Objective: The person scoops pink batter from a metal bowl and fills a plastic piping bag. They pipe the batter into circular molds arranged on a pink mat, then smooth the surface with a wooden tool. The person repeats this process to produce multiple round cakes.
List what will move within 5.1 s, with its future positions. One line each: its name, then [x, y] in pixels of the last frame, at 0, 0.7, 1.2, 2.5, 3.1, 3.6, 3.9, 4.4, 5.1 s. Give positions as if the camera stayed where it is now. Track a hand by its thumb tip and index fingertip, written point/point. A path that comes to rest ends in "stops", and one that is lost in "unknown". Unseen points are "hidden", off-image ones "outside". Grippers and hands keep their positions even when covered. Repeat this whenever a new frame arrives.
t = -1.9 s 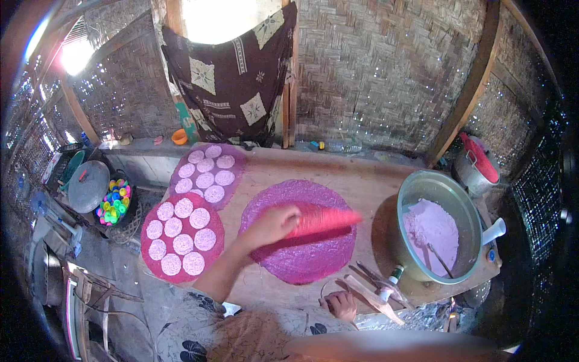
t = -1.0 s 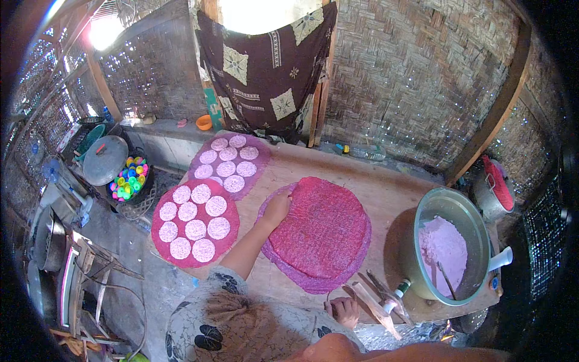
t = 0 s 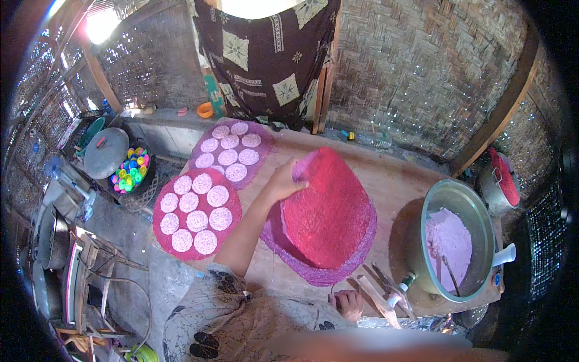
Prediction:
red round mesh mat: [324, 210] [312, 221] [320, 228] [322, 242] stops
thin ring mold: [345, 293] [342, 294] [342, 296] [309, 265] [315, 266] stops
left hand: [304, 188]/[297, 165] [277, 201]/[266, 189] [279, 214]/[273, 200] [281, 241]/[278, 215] [287, 246]/[281, 220] [297, 254]/[298, 242] [332, 291]/[349, 272] [310, 239]/[306, 232] [312, 280]/[323, 245]
right hand: [332, 298]/[337, 297] [330, 296]/[335, 297] [329, 296]/[335, 296] [318, 270]/[323, 260] [323, 263]/[343, 249] [318, 259]/[316, 247] [342, 252]/[313, 244] [419, 287]/[405, 286] [406, 279]/[393, 280]

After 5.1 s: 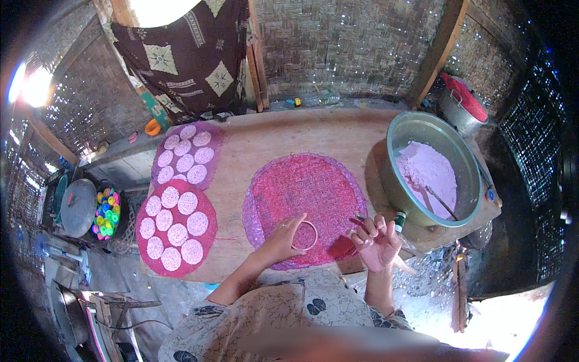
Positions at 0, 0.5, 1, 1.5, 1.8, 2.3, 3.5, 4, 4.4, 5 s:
thin ring mold: [303, 235] [270, 194] stops
dark wooden press handle with green cylinder: [396, 233] [396, 233] [396, 233] [396, 233] [361, 235] [291, 175] [277, 175] [267, 186] [275, 178] [276, 176]
light wooden press handle with white plunger: [401, 263] [401, 263] [401, 263] [377, 253] [359, 242] [309, 140] [274, 159] [266, 170] [272, 163] [275, 159]
left hand: [305, 253]/[304, 216] [278, 209]/[263, 173] [246, 181]/[231, 160] [296, 245]/[298, 233] [295, 204]/[306, 182] [234, 74]/[283, 75] [226, 144]/[238, 145] [217, 152]/[229, 151] [221, 147]/[233, 146] [221, 140]/[227, 141]
right hand: [396, 223]/[382, 228] [382, 221]/[371, 225] [400, 234]/[385, 235] [388, 272]/[410, 240] [372, 276]/[379, 247] [361, 163]/[315, 206] [295, 158]/[306, 182] [287, 171]/[295, 194] [293, 166]/[306, 188] [303, 149]/[277, 169]

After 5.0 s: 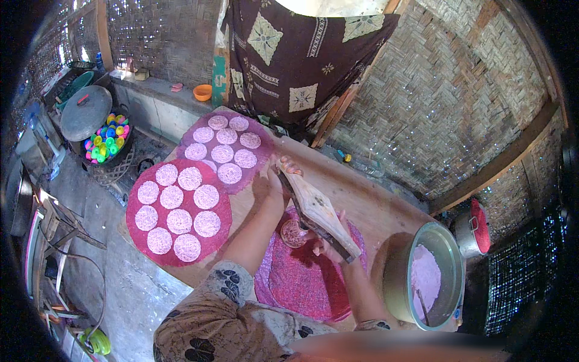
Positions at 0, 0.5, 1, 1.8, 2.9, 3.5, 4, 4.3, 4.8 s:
thin ring mold: [294, 233] [294, 233] [294, 233] [294, 233] [291, 231] [290, 263] stops
dark wooden press handle with green cylinder: [309, 222] [296, 207] [240, 265] [264, 313] [253, 315] [254, 313] [241, 302] [299, 248] [291, 250]
light wooden press handle with white plunger: [319, 208] [304, 194] [238, 255] [253, 297] [254, 298] [256, 295] [256, 287] [318, 236] [302, 236]
left hand: [273, 156]/[280, 162] [243, 150]/[255, 157] [127, 171]/[169, 227] [208, 284]/[252, 301] [216, 277]/[250, 296] [210, 279]/[251, 290] [173, 217]/[228, 267] [251, 158]/[274, 181] [249, 188]/[260, 199]
right hand: [347, 211]/[313, 215] [302, 244]/[301, 236] [311, 248]/[310, 234] [306, 239]/[311, 236] [284, 245]/[304, 215] [285, 277]/[305, 249] [287, 279]/[297, 252] [341, 243]/[313, 262] [323, 240]/[319, 266]

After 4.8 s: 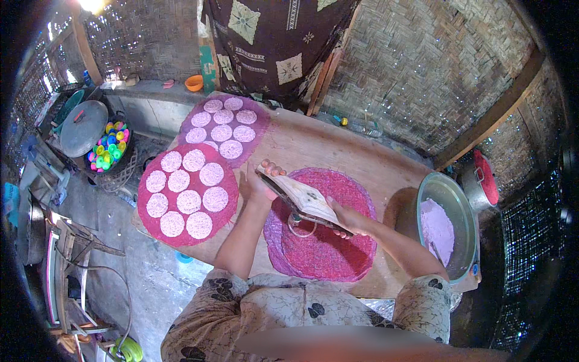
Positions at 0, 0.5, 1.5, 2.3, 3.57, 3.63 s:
dark wooden press handle with green cylinder: [299, 210] [311, 218] [302, 206] [250, 256] [252, 236] [246, 233]
light wooden press handle with white plunger: [308, 196] [321, 207] [311, 195] [258, 243] [251, 222] [245, 219]
left hand: [251, 159]/[262, 166] [265, 167]/[278, 175] [253, 156]/[258, 166] [189, 176]/[220, 189] [229, 255]/[247, 222] [223, 252]/[241, 220]
right hand: [329, 198]/[329, 226] [342, 207]/[348, 235] [322, 214]/[303, 219] [278, 270]/[267, 268] [284, 240]/[255, 260] [280, 237]/[251, 258]

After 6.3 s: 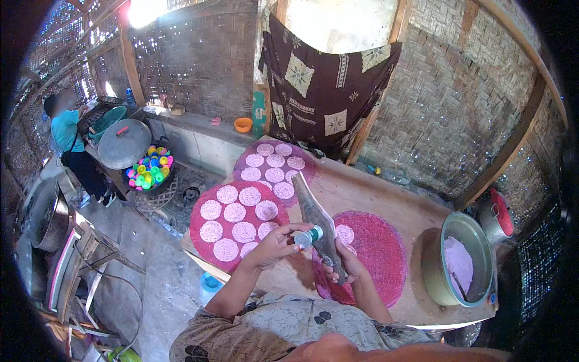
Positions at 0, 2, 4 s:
dark wooden press handle with green cylinder: [319, 231] [306, 225] [308, 231]
light wooden press handle with white plunger: [317, 210] [309, 208] [400, 246]
left hand: [300, 247]/[308, 227] [180, 245]/[165, 230] [313, 235]/[316, 232]
right hand: [340, 237]/[319, 255] [327, 234]/[313, 250] [445, 218]/[448, 214]

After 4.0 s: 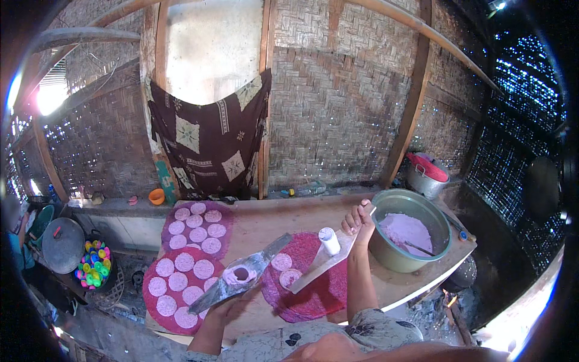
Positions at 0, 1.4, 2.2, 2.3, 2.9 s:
dark wooden press handle with green cylinder: [241, 275] [237, 283] [184, 253] [189, 252] [254, 248]
light wooden press handle with white plunger: [333, 251] [328, 253] [257, 274] [261, 273] [315, 271]
left hand: [245, 277]/[248, 273] [244, 292]/[254, 282] [190, 243]/[200, 246] [195, 245]/[205, 248] [264, 242]/[270, 246]
right hand: [363, 207]/[364, 202] [368, 213]/[368, 210] [305, 286]/[297, 277] [314, 283]/[308, 270] [361, 275]/[353, 262]

